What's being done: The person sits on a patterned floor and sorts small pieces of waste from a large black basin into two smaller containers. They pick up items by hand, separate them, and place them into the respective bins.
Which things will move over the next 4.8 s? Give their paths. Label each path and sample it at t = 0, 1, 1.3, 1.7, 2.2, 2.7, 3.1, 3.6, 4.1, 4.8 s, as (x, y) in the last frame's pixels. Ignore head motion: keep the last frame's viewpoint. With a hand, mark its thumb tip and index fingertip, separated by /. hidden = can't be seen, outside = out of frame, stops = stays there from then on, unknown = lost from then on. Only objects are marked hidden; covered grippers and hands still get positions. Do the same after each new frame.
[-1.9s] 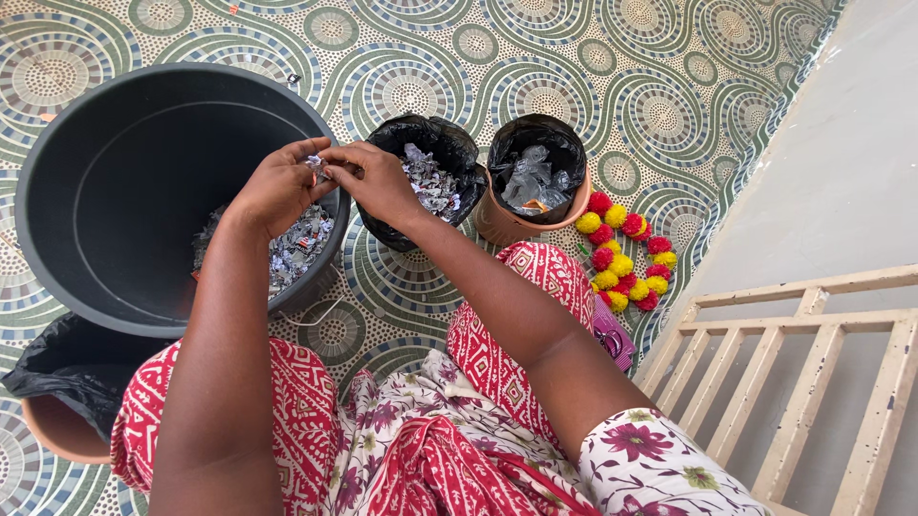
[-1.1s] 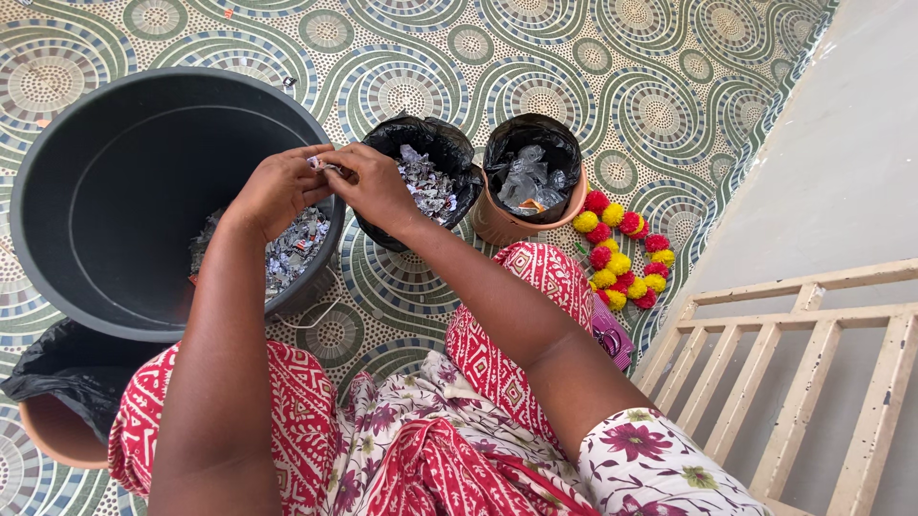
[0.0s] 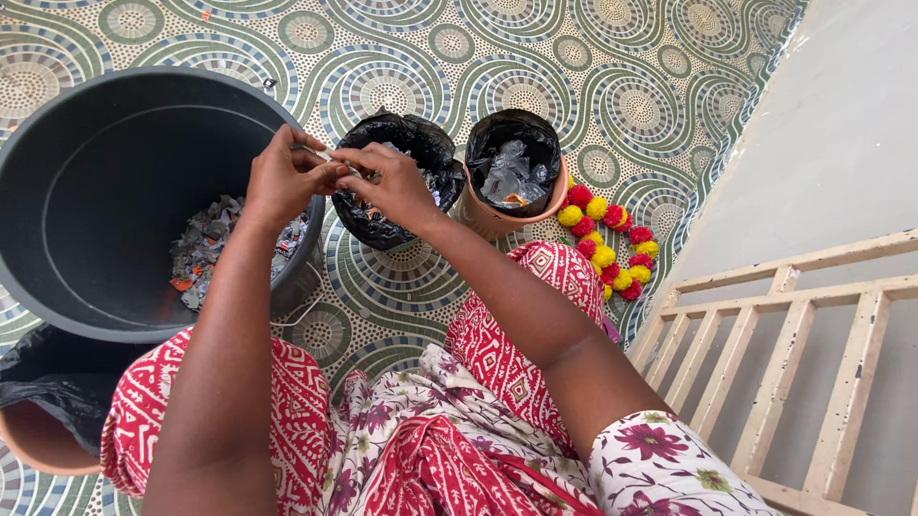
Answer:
large black basin: (158, 204) (158, 204) (158, 204) (177, 216) (180, 214) (186, 217) (171, 211) (164, 203) (152, 204) (152, 204)
small white paper scrap: (327, 158) (377, 167) hidden hidden hidden hidden hidden hidden hidden hidden
clear plastic wrapper: hidden hidden hidden hidden hidden hidden (229, 165) (281, 138) (307, 159) (320, 153)
left hand: (335, 162)/(318, 150) (253, 155)/(251, 147) (232, 161)/(232, 155) (213, 163)/(215, 162) (264, 270)/(239, 254) (260, 301)/(242, 290) (230, 169)/(212, 181) (283, 139)/(258, 150) (283, 183)/(283, 168) (279, 144)/(294, 158)
right hand: (343, 182)/(334, 152) (358, 172)/(379, 150) (307, 228)/(330, 192) (335, 238)/(337, 203) (349, 247)/(356, 204) (344, 243)/(350, 202) (321, 230)/(329, 202) (304, 215)/(329, 189) (323, 175)/(324, 154) (344, 165)/(344, 154)

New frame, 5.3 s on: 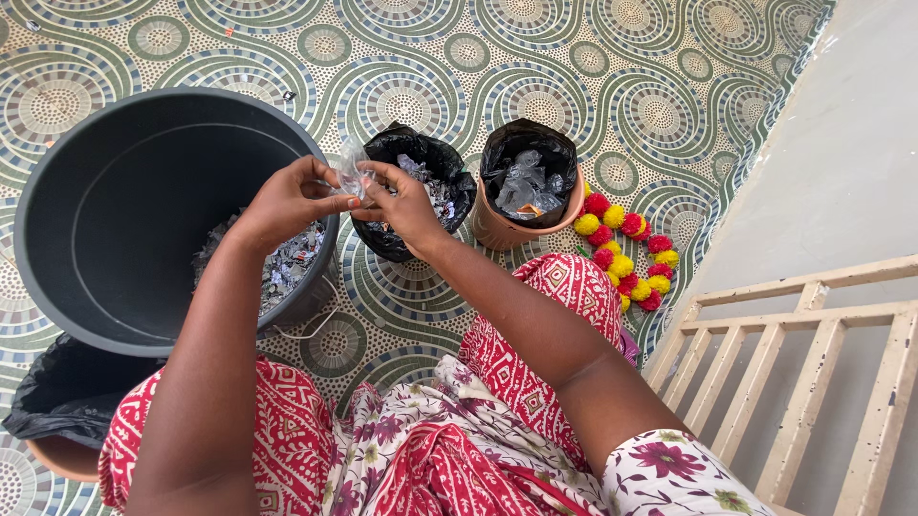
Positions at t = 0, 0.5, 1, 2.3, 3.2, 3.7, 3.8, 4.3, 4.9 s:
clear plastic wrapper: (351, 172) (345, 175) (337, 189) (345, 164) (353, 173) (380, 185) (381, 182) (528, 161) (525, 167)
left hand: (352, 205)/(334, 190) (355, 198)/(339, 179) (348, 203)/(335, 184) (350, 179)/(340, 163) (365, 185)/(348, 157) (379, 183)/(365, 177) (383, 180)/(364, 170) (332, 152)/(310, 123) (219, 124)/(207, 110)
right hand: (367, 180)/(359, 166) (380, 158)/(357, 169) (352, 189)/(352, 186) (360, 190)/(361, 153) (357, 195)/(355, 161) (370, 209)/(372, 169) (374, 213)/(378, 164) (533, 183)/(536, 143) (471, 186)/(478, 143)

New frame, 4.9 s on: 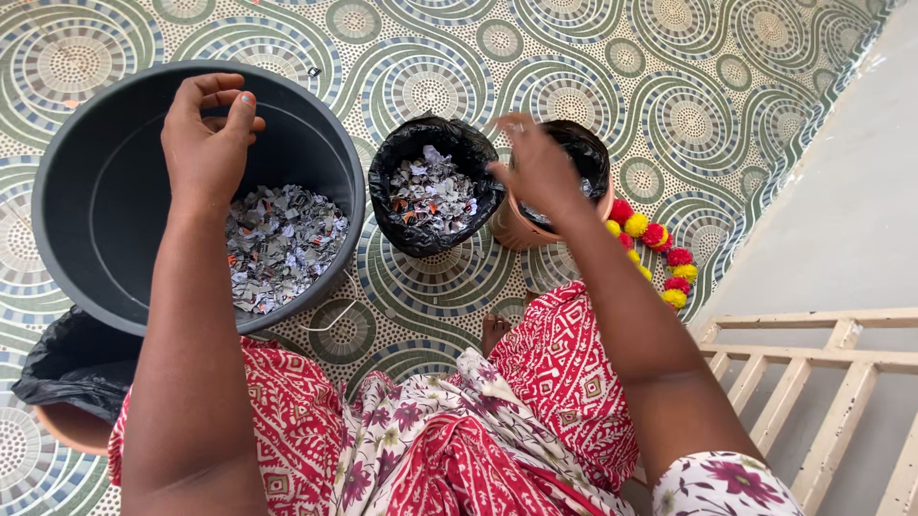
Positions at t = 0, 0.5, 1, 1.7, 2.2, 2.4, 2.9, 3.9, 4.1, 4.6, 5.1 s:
large black basin: (198, 201) (201, 198) (222, 194) (229, 179) (216, 194) (213, 188) (190, 187) stops
handful of shredded paper: hidden hidden hidden (270, 241) (284, 193) (271, 146) (268, 126) (266, 135) (265, 133) (258, 133) (272, 135)
crumpled white paper scrap: hidden hidden hidden hidden hidden hidden hidden (332, 145) (373, 128) (428, 151) hidden
left hand: (248, 97)/(237, 82) (243, 121)/(234, 113) (268, 199)/(240, 193) (297, 273)/(278, 229) (287, 187)/(276, 176) (265, 135)/(264, 124) (250, 112)/(259, 100) (251, 119)/(259, 105) (248, 117)/(258, 106) (241, 119)/(251, 105) (257, 118)/(269, 105)
right hand: (495, 173)/(504, 130) (378, 284)/(333, 271) (394, 293)/(352, 277) (386, 294)/(349, 272) (378, 273)/(330, 262) (369, 259)/(311, 245) (331, 208)/(321, 148) (342, 151)/(336, 133) (380, 134)/(375, 119) (439, 149)/(429, 132) (310, 193)/(306, 124)

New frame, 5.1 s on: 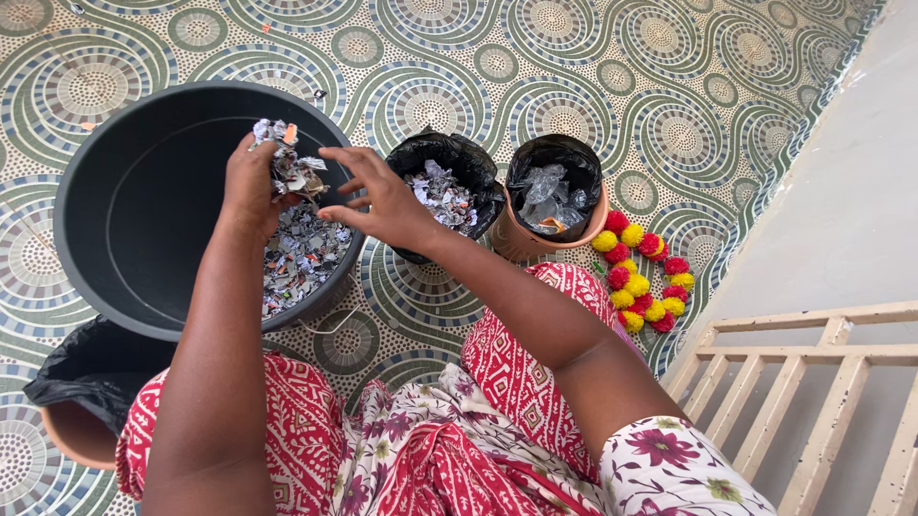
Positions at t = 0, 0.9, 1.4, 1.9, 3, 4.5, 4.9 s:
handful of shredded paper: (290, 162) (271, 157) (277, 162) (297, 164) (295, 166) (316, 186) (290, 184)
orange and white paper scrap: hidden (326, 194) (451, 174) hidden hidden hidden hidden
left hand: (276, 146)/(287, 134) (255, 145)/(267, 130) (264, 146)/(274, 139) (287, 149)/(301, 141) (290, 155)/(294, 146) (316, 180)/(336, 155) (286, 178)/(305, 156)
right hand: (324, 217)/(322, 153) (339, 198)/(334, 188) (448, 174)/(451, 167) (353, 191)/(355, 151) (333, 180)/(332, 168) (346, 157)/(330, 138) (344, 170)/(335, 157)

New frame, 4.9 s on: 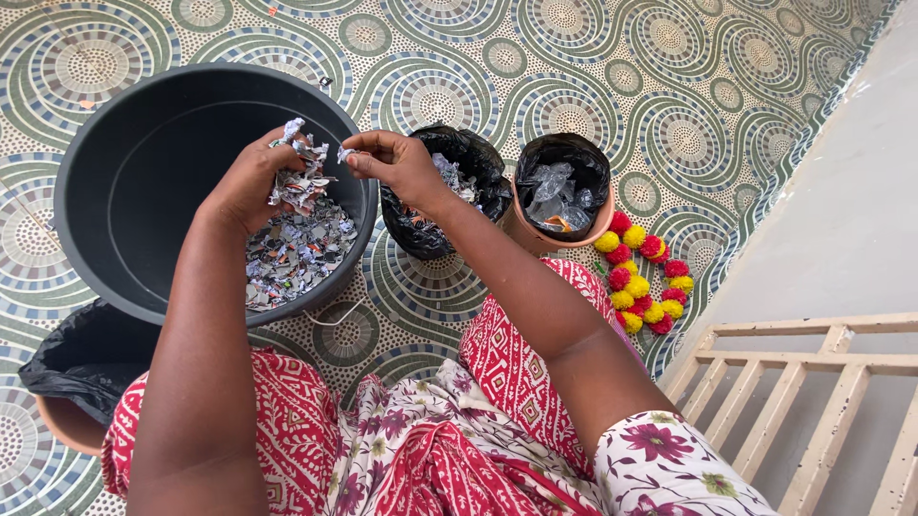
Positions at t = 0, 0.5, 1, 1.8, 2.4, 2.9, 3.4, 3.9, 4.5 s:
handful of shredded paper: (300, 171) (299, 168) (320, 166) (303, 161) (305, 160) (316, 153) (310, 150) (267, 136) (277, 137)
tiny white paper scrap: (344, 153) (436, 161) hidden hidden hidden hidden hidden hidden hidden
orange and white paper scrap: hidden hidden hidden hidden hidden hidden (324, 184) (323, 180) (434, 165)
left hand: (296, 164)/(316, 142) (295, 162)/(310, 142) (315, 160)/(331, 141) (300, 157)/(314, 132) (300, 153)/(310, 141) (318, 149)/(323, 138) (311, 139)/(313, 124) (264, 118)/(257, 107) (274, 127)/(271, 109)
right hand: (354, 159)/(346, 145) (444, 186)/(432, 173) (349, 177)/(346, 171) (420, 178)/(422, 168) (352, 194)/(351, 160) (327, 189)/(326, 173) (337, 183)/(333, 174) (338, 187)/(338, 181) (440, 171)/(442, 160)

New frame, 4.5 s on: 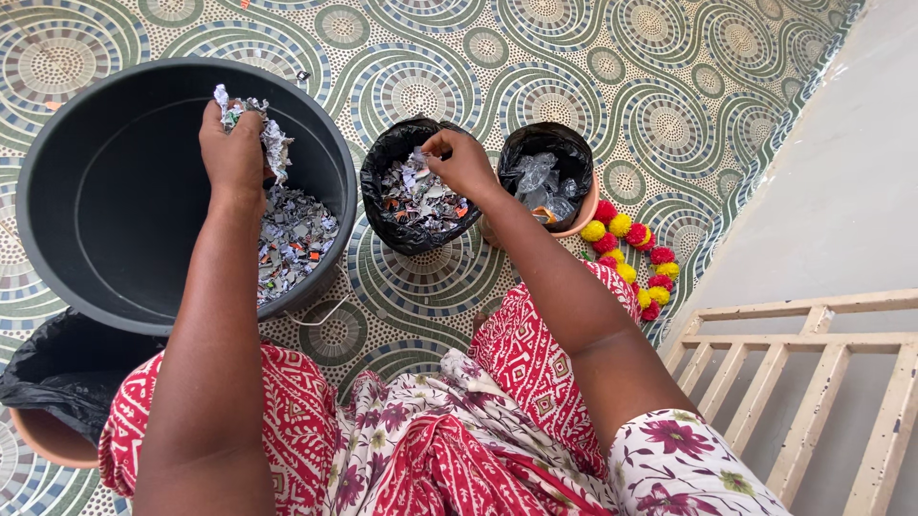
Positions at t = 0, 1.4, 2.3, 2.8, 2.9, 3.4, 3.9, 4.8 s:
handful of shredded paper: (258, 132) (282, 127) (259, 124) (301, 144) (305, 145) (281, 146) (273, 144) (292, 150)
crumpled printed paper scrap: hidden (318, 160) (422, 161) hidden hidden hidden hidden hidden
small grey paper scrap: hidden hidden hidden hidden hidden (311, 155) (390, 148) hidden
left hand: (255, 122)/(250, 103) (283, 127)/(280, 106) (259, 125)/(253, 102) (293, 146)/(308, 124) (302, 148)/(316, 128) (279, 142)/(283, 130) (268, 143)/(274, 127) (288, 133)/(297, 130)
right hand: (427, 163)/(428, 152) (334, 159)/(332, 143) (443, 161)/(433, 152) (339, 162)/(340, 106) (325, 164)/(324, 102) (328, 155)/(317, 144) (403, 147)/(398, 143) (306, 177)/(301, 140)

